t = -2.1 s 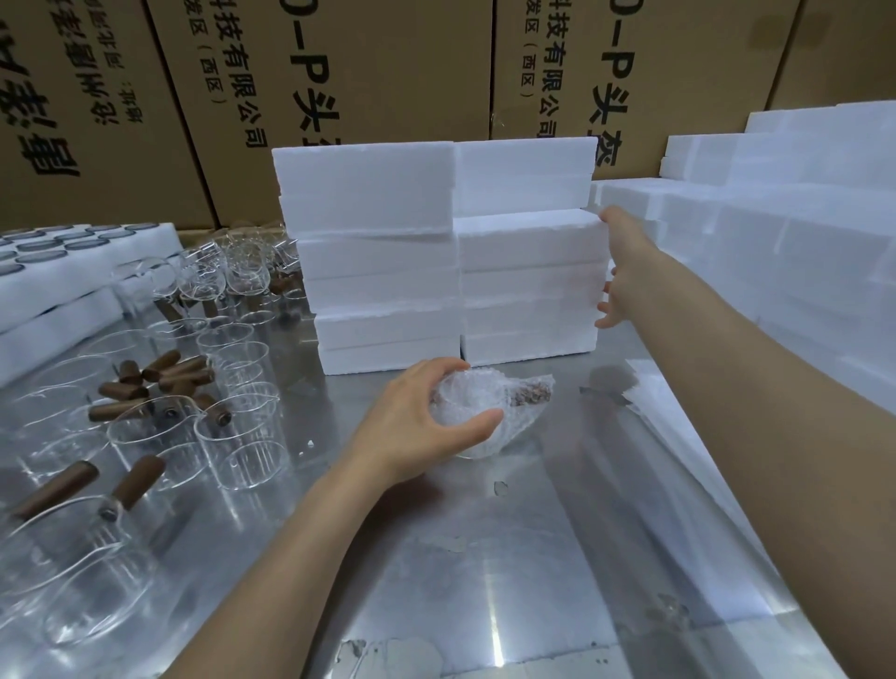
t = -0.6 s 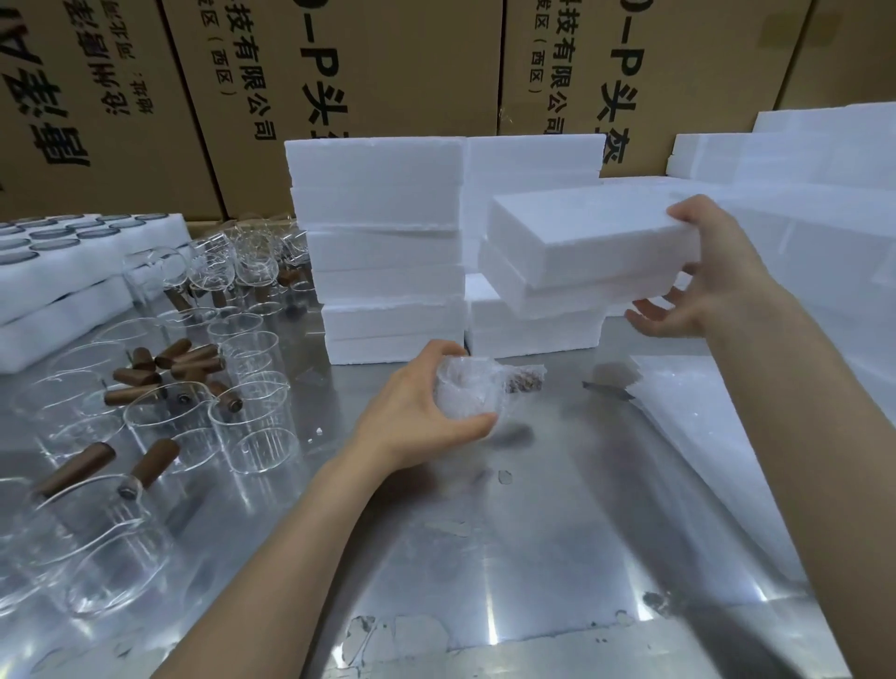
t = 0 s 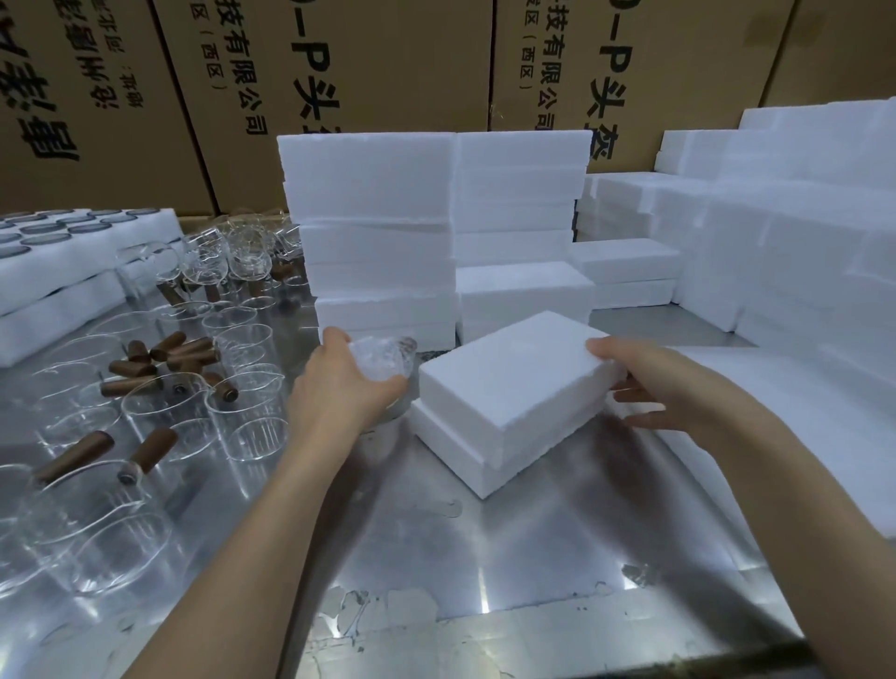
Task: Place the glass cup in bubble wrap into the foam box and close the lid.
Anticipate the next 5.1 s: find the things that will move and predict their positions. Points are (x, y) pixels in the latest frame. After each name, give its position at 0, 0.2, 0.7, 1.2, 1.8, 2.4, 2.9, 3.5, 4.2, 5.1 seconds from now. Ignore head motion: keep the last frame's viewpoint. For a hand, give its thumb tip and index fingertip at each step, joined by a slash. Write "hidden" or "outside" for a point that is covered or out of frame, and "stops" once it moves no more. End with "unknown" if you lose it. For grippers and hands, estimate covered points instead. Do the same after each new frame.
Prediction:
bubble-wrapped glass cup: (381, 367) (382, 362) (383, 362) (487, 360) (484, 390) (477, 383) (477, 383) hidden hidden hidden
white foam box lid: (518, 378) (543, 359) (655, 349) (674, 350) (674, 350) (674, 350) (641, 350) (519, 355) (512, 369) (506, 359)
white foam box base: (504, 451) (503, 437) (503, 437) (503, 437) (519, 439) (517, 424) (508, 415) (459, 428) (468, 440) (506, 430)
left hand: (404, 368)/(350, 345) (402, 370)/(351, 345) (400, 372)/(350, 337) (527, 388)/(468, 330) (519, 424)/(472, 365) (512, 435)/(497, 332) (430, 307)/(445, 329) (423, 300)/(467, 319) (432, 335)/(454, 359) (453, 340)/(464, 351)
right hand: (586, 342)/(594, 353) (608, 313)/(613, 329) (723, 339)/(750, 358) (542, 282)/(536, 292) (499, 348)/(502, 375) (528, 325)/(516, 341) (636, 403)/(603, 326) (472, 399)/(463, 328) (413, 432)/(420, 344) (557, 337)/(559, 351)

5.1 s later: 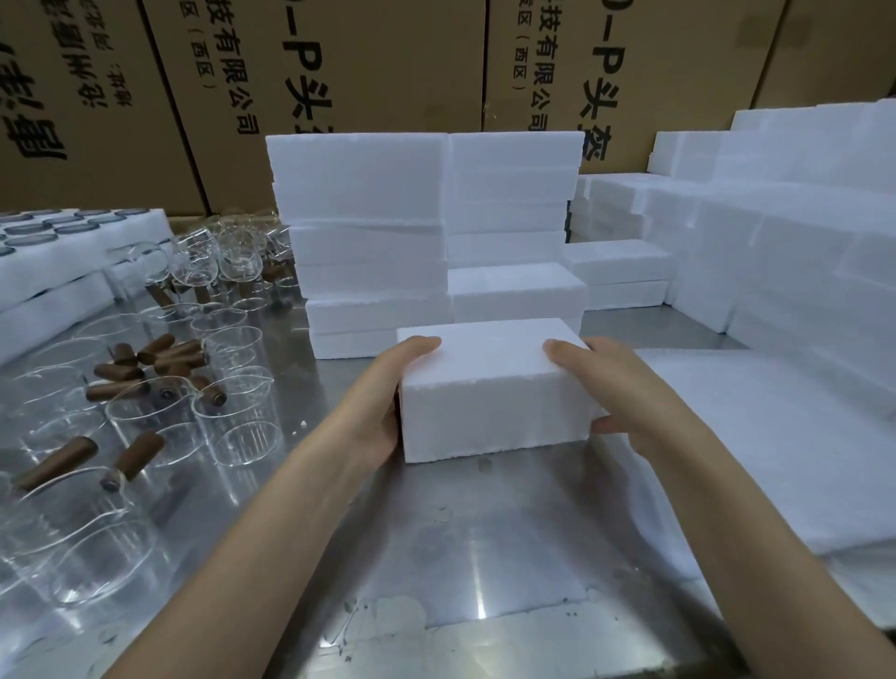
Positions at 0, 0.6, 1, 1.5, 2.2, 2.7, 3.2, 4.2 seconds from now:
white foam box lid: (494, 364) (542, 303) (641, 272) (675, 194) (644, 192) (644, 200) (632, 199) (629, 205)
white foam box base: (497, 434) (547, 377) (648, 338) (665, 236) (631, 232) (630, 242) (625, 240) (616, 238)
left hand: (443, 344)/(455, 354) (494, 322)/(475, 317) (599, 284)/(520, 294) (553, 387)/(520, 340) (559, 391)/(526, 335) stops
right hand: (548, 340)/(550, 354) (655, 317)/(633, 353) (661, 285)/(630, 320) (675, 177)/(664, 213) (643, 182)/(634, 215) (649, 190)/(634, 224) (644, 186)/(634, 224) (637, 187)/(631, 220)

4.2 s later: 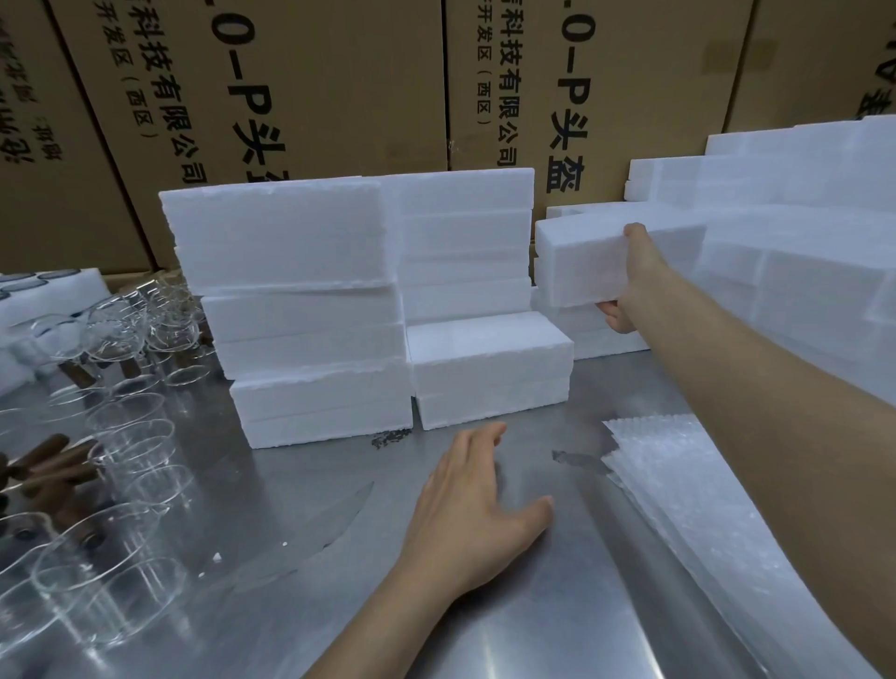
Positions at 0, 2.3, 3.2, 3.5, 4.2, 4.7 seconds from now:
white foam box lid: (613, 245) (580, 243) (605, 252) stops
white foam box base: (602, 287) (576, 289) (608, 290) stops
left hand: (550, 489)/(508, 411) (549, 489)/(507, 409) (551, 492)/(509, 409) (550, 492)/(508, 409) (550, 495)/(508, 412) (478, 463)/(467, 416)
right hand: (619, 224)/(616, 261) (623, 207)/(674, 238) (649, 217)/(679, 216) (622, 299)/(631, 312) (608, 299)/(603, 305) (587, 319)/(579, 321)

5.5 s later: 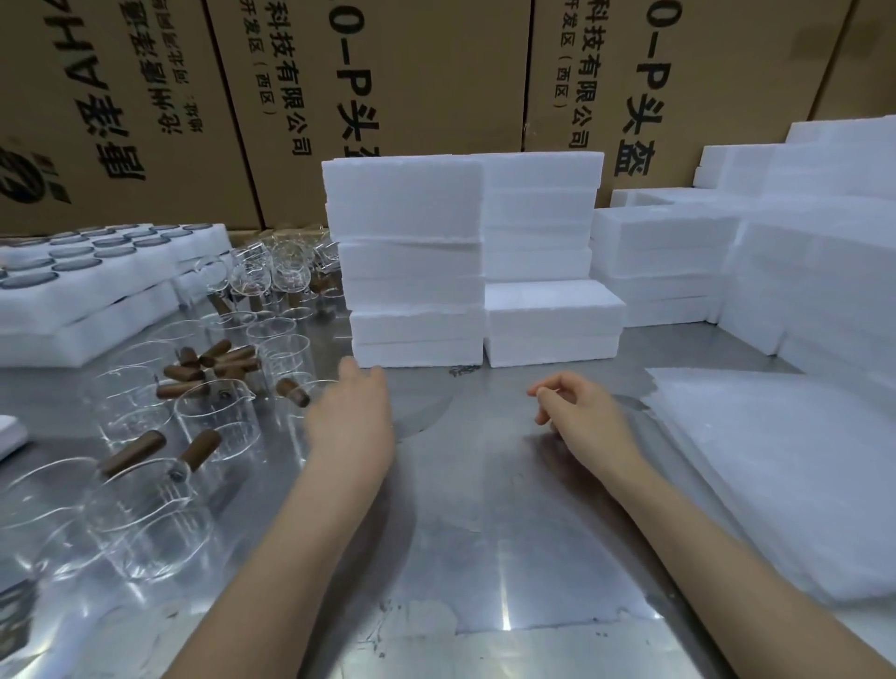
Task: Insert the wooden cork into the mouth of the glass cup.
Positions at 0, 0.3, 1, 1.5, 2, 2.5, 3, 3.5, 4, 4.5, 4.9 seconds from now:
glass cup with wooden handle: (301, 417) (481, 423) (497, 395) (504, 403) (508, 384) (511, 389) (522, 386) (506, 394) (495, 379) (489, 362) (491, 373)
left hand: (354, 410)/(370, 379) (461, 430)/(530, 363) (526, 432)/(497, 377) (519, 449)/(520, 368) (558, 400)/(521, 360) (494, 345)/(529, 353) (521, 392)/(534, 344) (553, 385)/(523, 353) (508, 345)/(505, 368) (538, 362)/(509, 322) (491, 334)/(493, 328)
right hand: (540, 390)/(530, 396) (547, 375)/(537, 381) (540, 357)/(558, 355) (541, 367)/(549, 422) (558, 347)/(566, 412) (572, 342)/(543, 403) (582, 343)/(558, 411) (568, 347)/(544, 409) (531, 362)/(526, 356) (529, 363)/(521, 366) (534, 367)/(526, 373)

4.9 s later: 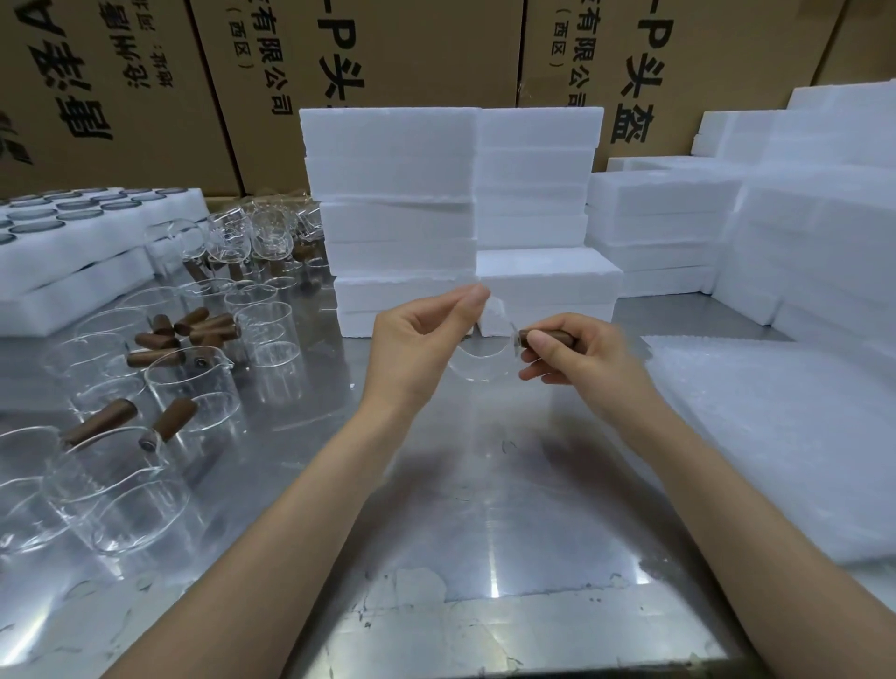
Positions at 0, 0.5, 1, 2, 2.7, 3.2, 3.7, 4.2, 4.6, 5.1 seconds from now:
glass cup with wooden handle: (483, 337) (514, 321) (501, 322) (486, 346) (465, 332) (485, 324) (487, 320) (523, 302) (505, 302) (532, 309)
left hand: (483, 296)/(486, 290) (511, 340)/(504, 279) (534, 356)/(496, 284) (523, 342)/(484, 333) (494, 323)/(472, 320) (523, 359)/(468, 290) (494, 357)/(475, 283) (526, 364)/(477, 269) (503, 338)/(474, 273) (530, 358)/(494, 257)
right hand: (528, 332)/(519, 338) (550, 323)/(540, 336) (539, 324)/(532, 341) (522, 337)/(521, 338) (571, 311)/(586, 351) (554, 302)/(546, 307) (549, 302)/(538, 308) (549, 311)/(508, 335) (527, 312)/(504, 335) (532, 322)/(518, 324)

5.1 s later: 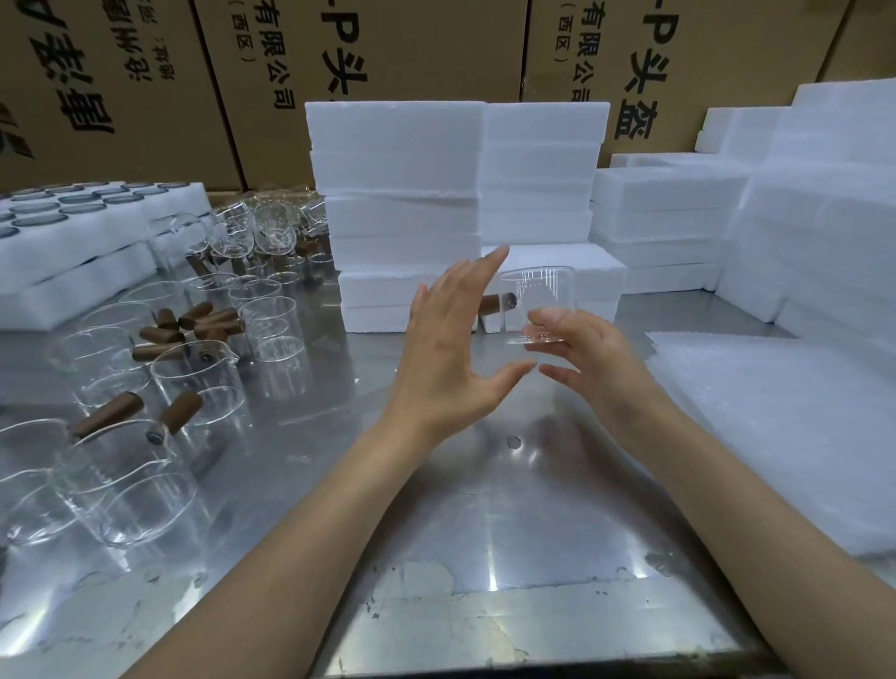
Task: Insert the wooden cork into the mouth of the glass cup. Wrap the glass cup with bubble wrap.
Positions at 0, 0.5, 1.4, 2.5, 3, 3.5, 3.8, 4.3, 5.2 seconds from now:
glass cup with wooden handle: (538, 304) (514, 308) (539, 302) (542, 286) (506, 314) (509, 349) (513, 356) (512, 356) hidden
bubble wrap sheet: (791, 424) (791, 424) (791, 424) (791, 424) (791, 424) (791, 424) (791, 424) (791, 424) (574, 312)
left hand: (535, 353)/(500, 252) (504, 334)/(491, 270) (537, 342)/(477, 247) (538, 344)/(488, 257) (493, 341)/(484, 280) (481, 373)/(496, 314) (471, 370)/(496, 315) (457, 349)/(480, 304) (486, 277)/(507, 274)
right hand: (538, 317)/(523, 320) (523, 312)/(516, 311) (557, 319)/(522, 324) (582, 300)/(510, 317) (588, 289)/(568, 292) (570, 328)/(547, 332) (570, 337)/(550, 345) (664, 347)/(686, 326) (483, 330)/(477, 336)

